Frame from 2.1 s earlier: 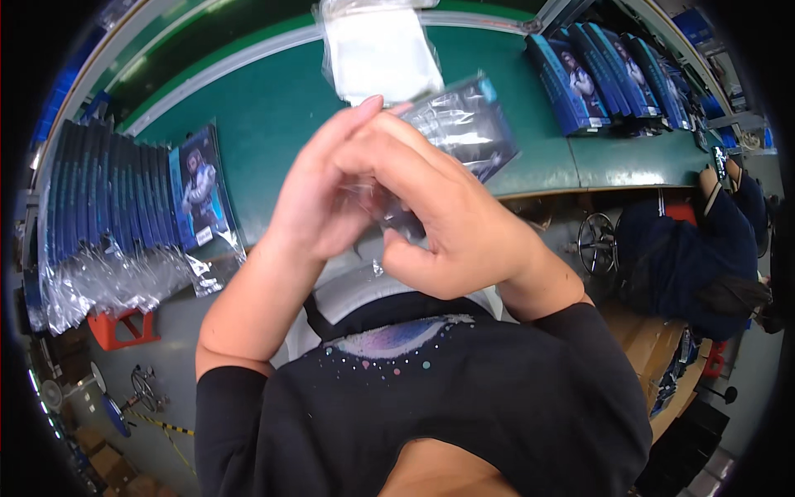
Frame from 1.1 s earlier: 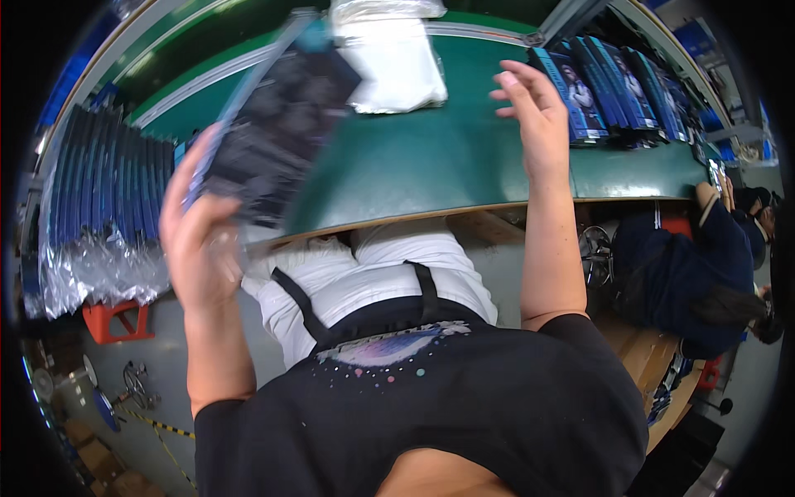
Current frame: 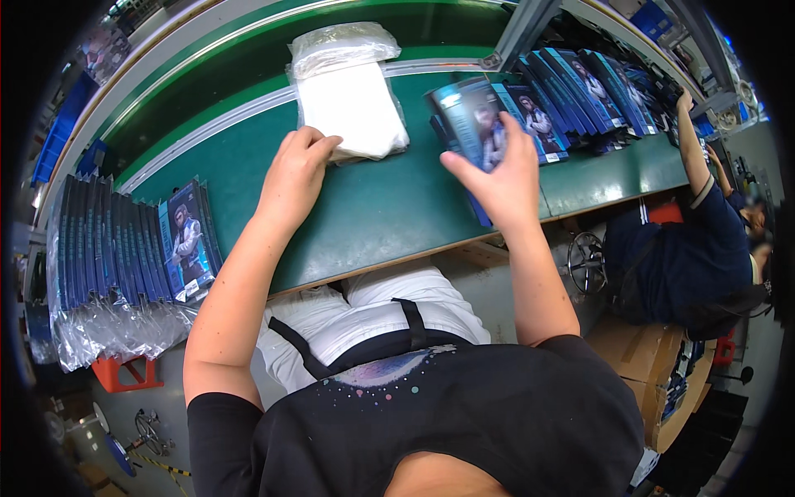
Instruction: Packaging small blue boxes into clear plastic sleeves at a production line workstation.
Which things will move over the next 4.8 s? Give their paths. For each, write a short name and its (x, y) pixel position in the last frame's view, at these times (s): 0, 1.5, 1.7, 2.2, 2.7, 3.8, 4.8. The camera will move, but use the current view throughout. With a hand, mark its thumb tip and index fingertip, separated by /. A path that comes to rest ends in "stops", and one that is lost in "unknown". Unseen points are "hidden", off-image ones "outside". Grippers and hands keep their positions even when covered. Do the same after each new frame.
blue battery box: (475, 127) (385, 213) (386, 212) (363, 230) (314, 135) (303, 245) (178, 243)
clear plastic sleeve: (350, 109) (346, 110) (346, 109) (324, 144) (324, 147) (294, 259) (181, 257)
left hand: (323, 154)/(336, 138) (307, 163)/(317, 142) (310, 167)/(324, 143) (306, 169)/(324, 174) (343, 209)/(382, 200) (263, 307)/(263, 249) (226, 239)/(186, 211)
right hand: (451, 158)/(509, 114) (386, 169)/(381, 144) (390, 165)/(386, 143) (380, 187)/(391, 201) (373, 214)/(381, 114) (401, 146)/(390, 144) (445, 162)/(487, 123)

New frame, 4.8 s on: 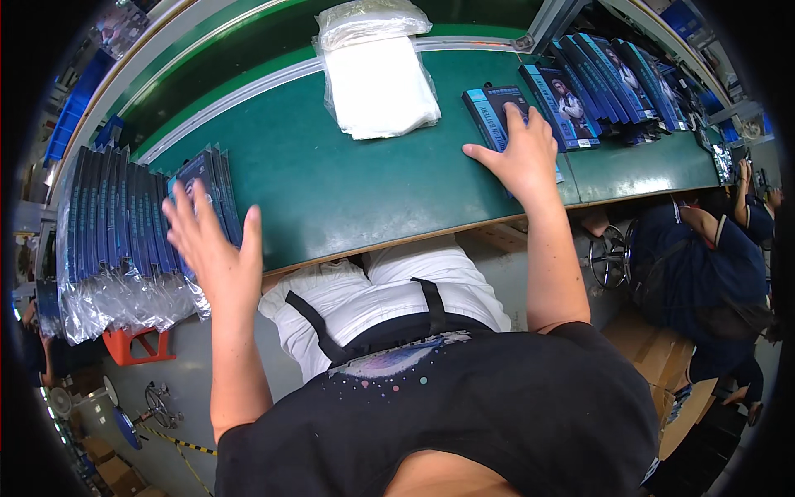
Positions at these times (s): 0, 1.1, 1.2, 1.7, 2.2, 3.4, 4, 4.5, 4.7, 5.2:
blue battery box: (507, 130) (412, 187) (427, 193) (425, 181) (405, 185) (326, 159) (192, 214) stops
blue battery box: (563, 107) (563, 107) (563, 107) (563, 107) (563, 107) (563, 107) (501, 132) (504, 148) (428, 185) (423, 202)
clear plastic sleeve: (379, 87) (374, 81) (378, 83) (376, 81) (372, 118) (322, 173) (195, 230) stops
left hand: (244, 210)/(204, 181) (350, 136)/(355, 125) (351, 129)/(353, 129) (344, 138)/(355, 127) (344, 132)/(352, 130) (286, 216)/(288, 188) (287, 185)/(264, 149) (355, 131)/(364, 121) (352, 132)/(361, 122) (358, 115)/(362, 105)
right hand: (475, 140)/(518, 103) (418, 147)/(394, 129) (432, 155)/(406, 131) (431, 146)/(425, 116) (419, 162)/(433, 172) (522, 104)/(525, 90) (472, 151)/(529, 118) (510, 118)/(472, 129) (447, 147)/(424, 137) (437, 168)/(399, 144)

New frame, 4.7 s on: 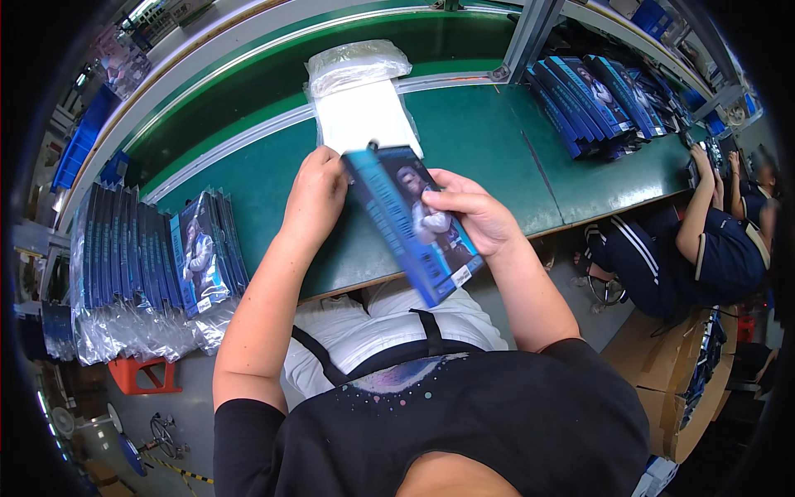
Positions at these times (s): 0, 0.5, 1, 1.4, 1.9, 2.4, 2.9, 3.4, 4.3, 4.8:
blue battery box: (414, 224) (409, 240) (414, 213) (397, 210) (373, 234) (461, 159) (365, 213) (249, 181) (192, 265) (192, 265)
stack of blue battery boxes: (596, 103) (596, 103) (596, 103) (596, 103) (596, 103) (596, 103) (596, 103) (596, 103) (573, 109) (577, 114)
blue battery box: hidden hidden hidden hidden hidden (638, 96) (638, 96) (638, 96) (638, 96) (616, 95)
blue battery box: hidden hidden hidden hidden hidden (597, 95) (597, 95) (597, 95) (597, 95) (565, 97)
clear plastic sleeve: (364, 122) (365, 127) (366, 118) (366, 121) (327, 169) (435, 191) (381, 233) (253, 201) (197, 280) (197, 280)
left hand: (345, 177)/(352, 167) (349, 161)/(352, 150) (334, 156)/(335, 151) (332, 168)/(341, 153) (336, 186)/(343, 180) (370, 199)/(422, 216) (320, 202)/(379, 239) (216, 267)/(200, 209) (454, 222)/(448, 178) (534, 65)/(527, 81)
right hand: (429, 188)/(409, 179) (420, 209)/(386, 187) (413, 184)/(387, 157) (403, 187)/(407, 148) (375, 233)/(372, 216) (475, 174)/(452, 167) (416, 229)/(408, 241) (475, 205)/(512, 148) (636, 129)/(627, 121) (643, 101)/(605, 103)

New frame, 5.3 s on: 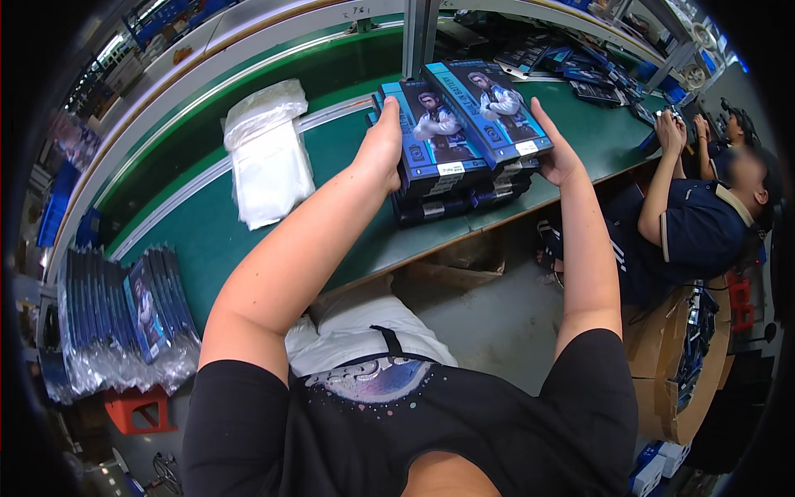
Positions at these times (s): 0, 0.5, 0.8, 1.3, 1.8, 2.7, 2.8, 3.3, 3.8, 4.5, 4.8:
stack of blue battery boxes: (460, 143) (440, 140) stops
blue battery box: (492, 109) (484, 105) (491, 78) (356, 177) (295, 253) (284, 252) (269, 269) (196, 179) (147, 253) (123, 294) (123, 294)
blue battery box: hidden hidden hidden (496, 99) (496, 99) (496, 99) (496, 99) (496, 99) (496, 99) (461, 38) (308, 229)
clear plastic sleeve: hidden (270, 175) (270, 175) (267, 178) (261, 173) (252, 198) (236, 213) (204, 199) (149, 264) (124, 303) (124, 303)
left hand: (391, 96)/(418, 115) (266, 234)/(270, 212) (265, 215)/(275, 197) (261, 202)/(266, 189) (256, 220)/(258, 209) (245, 247)/(241, 222) (237, 240)/(245, 225) (218, 268)/(266, 249) (146, 303)/(136, 270) (262, 226)/(267, 208) (260, 215)/(264, 201)
right hand: (536, 96)/(505, 114) (480, 80)/(524, 69) (468, 87)/(520, 62) (361, 155)/(333, 173) (288, 226)/(280, 212) (293, 236)/(306, 229) (281, 257)/(297, 258) (258, 232)/(238, 188) (225, 256)/(207, 206) (477, 27)/(489, 23) (317, 192)/(298, 193)

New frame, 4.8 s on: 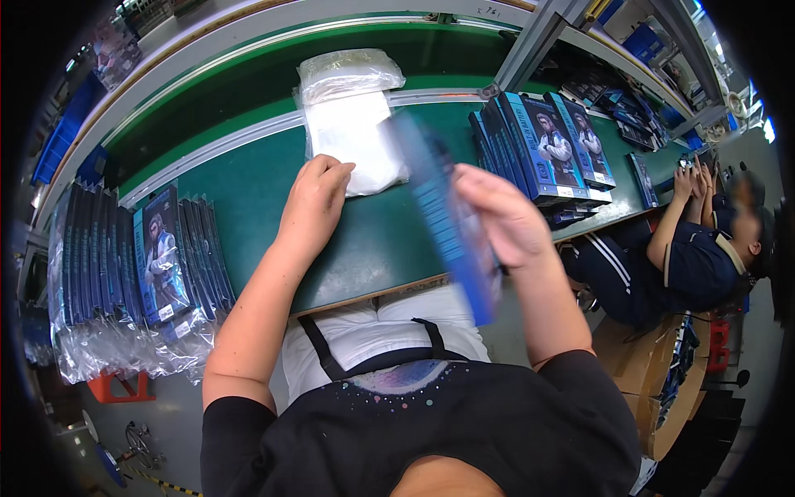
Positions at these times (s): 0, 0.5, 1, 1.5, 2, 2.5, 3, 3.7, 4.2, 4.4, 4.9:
blue battery box: (445, 214) (403, 236) (390, 228) (329, 222) (484, 227) (142, 236) (154, 253) stops
blue battery box: (547, 145) (547, 145) (547, 145) (547, 145) (547, 145) (547, 145) (496, 134) (401, 255) (395, 248) (386, 233) (396, 228)
clear plastic sleeve: (353, 142) (358, 132) (358, 137) (292, 172) (460, 233) (144, 250) (156, 268) stops
left hand: (345, 182)/(354, 168) (330, 175)/(338, 168) (332, 193)/(341, 175) (295, 180)/(312, 168) (320, 209)/(375, 218) (158, 281)/(130, 246) (341, 206)/(351, 185) (337, 188)/(347, 172) (334, 179)/(337, 172) (325, 180)/(329, 174) (319, 186)/(323, 177)
right hand: (475, 181)/(435, 172) (406, 199)/(385, 186) (400, 194)/(401, 178) (382, 285)/(374, 197) (402, 222)/(376, 217) (509, 115)/(558, 74) (488, 164)/(512, 112) (412, 215)/(380, 195) (397, 211)/(372, 190) (390, 200)/(364, 181) (394, 195)/(390, 163)

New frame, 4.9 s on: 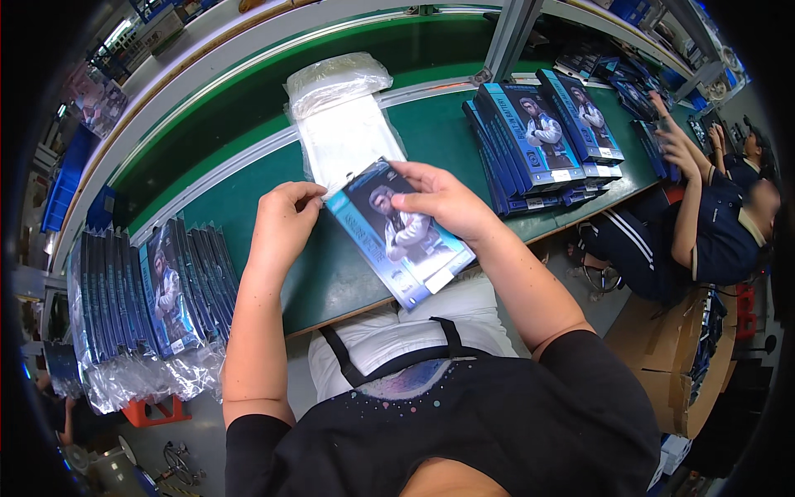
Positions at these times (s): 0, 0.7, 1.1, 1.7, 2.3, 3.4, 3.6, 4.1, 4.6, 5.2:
blue battery box: (400, 232) (366, 245) (340, 147) (360, 214) (139, 277) (234, 332) (189, 314) (156, 287) stops
blue battery box: (583, 116) (583, 116) (583, 116) (583, 116) (583, 116) (583, 116) (583, 116) (579, 100) (575, 85) (400, 259)
clear plastic sleeve: (352, 147) (326, 184) (349, 160) (356, 236) (140, 286) (234, 338) (188, 325) (160, 302) stops
left hand: (319, 201)/(322, 191) (329, 201)/(342, 191) (364, 233)/(393, 213) (301, 228)/(334, 203) (155, 360)/(116, 315) (209, 373)/(197, 316) (186, 373)/(155, 324) (186, 316)/(156, 282) (348, 201)/(356, 185) (341, 190)/(346, 180)
right hand: (392, 201)/(386, 168) (377, 232)/(387, 223) (402, 223)/(388, 148) (459, 100)/(437, 71) (565, 95)/(593, 90) (320, 247)/(316, 242) (339, 169)/(327, 178) (534, 74)/(519, 73) (562, 105)/(599, 86) (403, 216)/(372, 199)

